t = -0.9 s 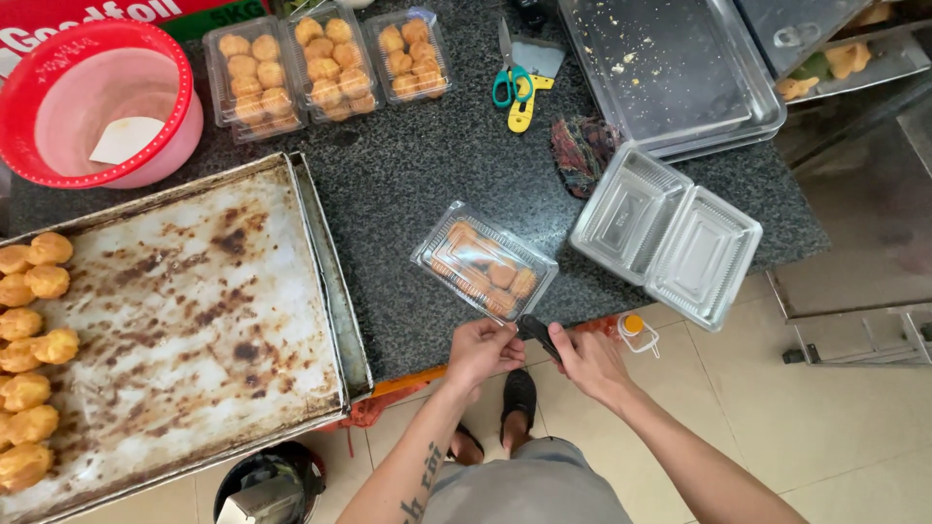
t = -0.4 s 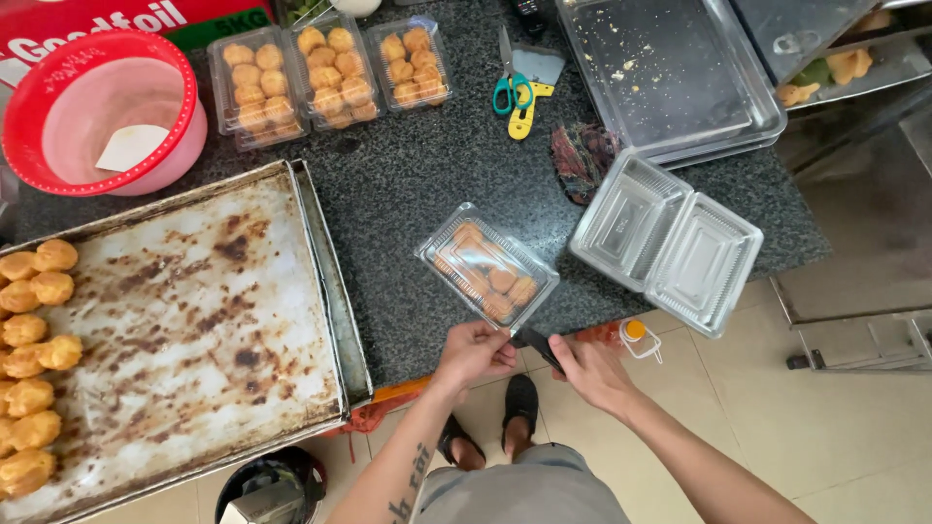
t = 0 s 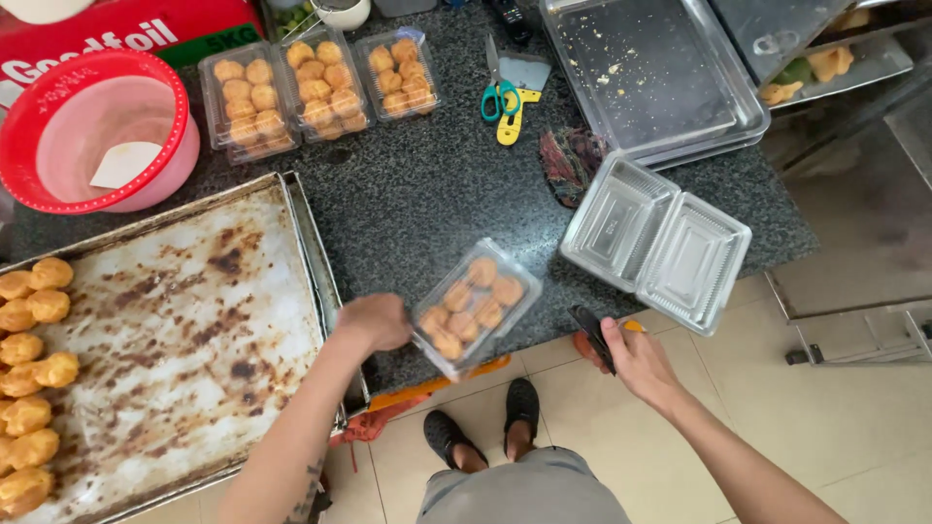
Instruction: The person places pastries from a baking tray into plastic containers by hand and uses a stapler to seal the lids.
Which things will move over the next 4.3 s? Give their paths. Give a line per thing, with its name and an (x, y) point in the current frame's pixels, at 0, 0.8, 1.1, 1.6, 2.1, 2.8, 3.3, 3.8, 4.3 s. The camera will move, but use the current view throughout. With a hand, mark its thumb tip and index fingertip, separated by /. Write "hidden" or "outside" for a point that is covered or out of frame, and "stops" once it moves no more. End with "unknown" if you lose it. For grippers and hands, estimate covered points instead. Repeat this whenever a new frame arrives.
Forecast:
clear plastic container filled with pastries: (470, 306) (445, 319) (444, 319) (444, 319) (453, 321) (359, 228) (402, 140) (423, 37) (393, 40)
black stapler: (593, 333) (552, 340) (535, 338) (528, 339) (562, 309) (501, 262) (499, 267) stops
left hand: (409, 327)/(400, 326) (518, 306)/(514, 304) (514, 309)/(513, 311) (516, 309)/(515, 311) (486, 308)/(471, 277) (334, 240)/(319, 222) (401, 218)/(377, 194) (334, 179)/(301, 164) (330, 205)/(312, 194)
right hand: (607, 319)/(605, 359) (565, 332)/(579, 361) (548, 329)/(563, 358) (540, 331)/(564, 360) (559, 317)/(567, 325) (468, 274)/(475, 273) (436, 159)/(422, 162) (442, 19)/(449, 33) (406, 21)/(420, 34)

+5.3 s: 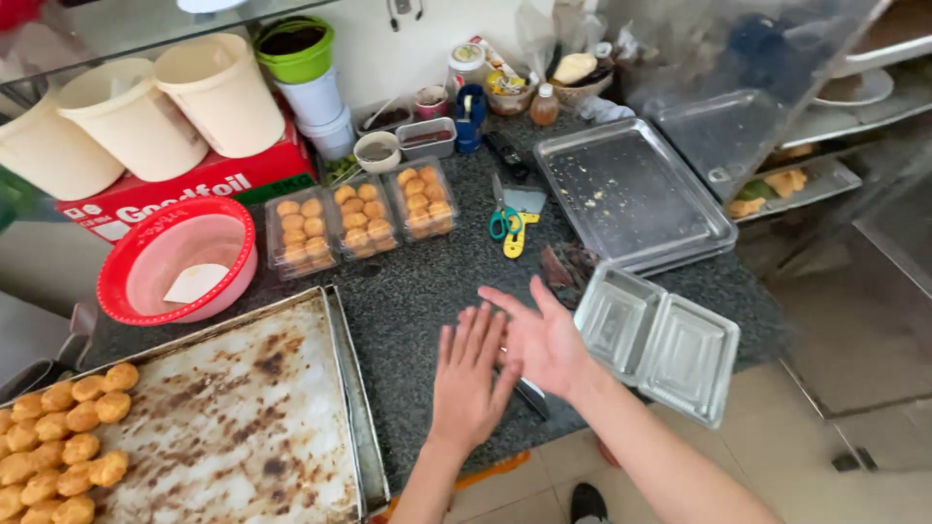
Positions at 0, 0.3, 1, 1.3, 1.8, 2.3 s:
stack of open empty plastic containers: (657, 341) (620, 339) (631, 347) (643, 343) (655, 343) (641, 319)
single empty clear plastic container: hidden hidden hidden hidden (741, 336) (612, 275)
left hand: (523, 367)/(504, 314) (594, 364)/(584, 350) (823, 380)/(802, 352) (842, 369)/(818, 351) (736, 315)/(743, 317) (586, 285)/(586, 287)
right hand: (537, 280)/(480, 291) (684, 303)/(671, 299) (796, 348)/(775, 335) (827, 335)/(793, 309) (791, 317)/(777, 309) (765, 289)/(781, 286)

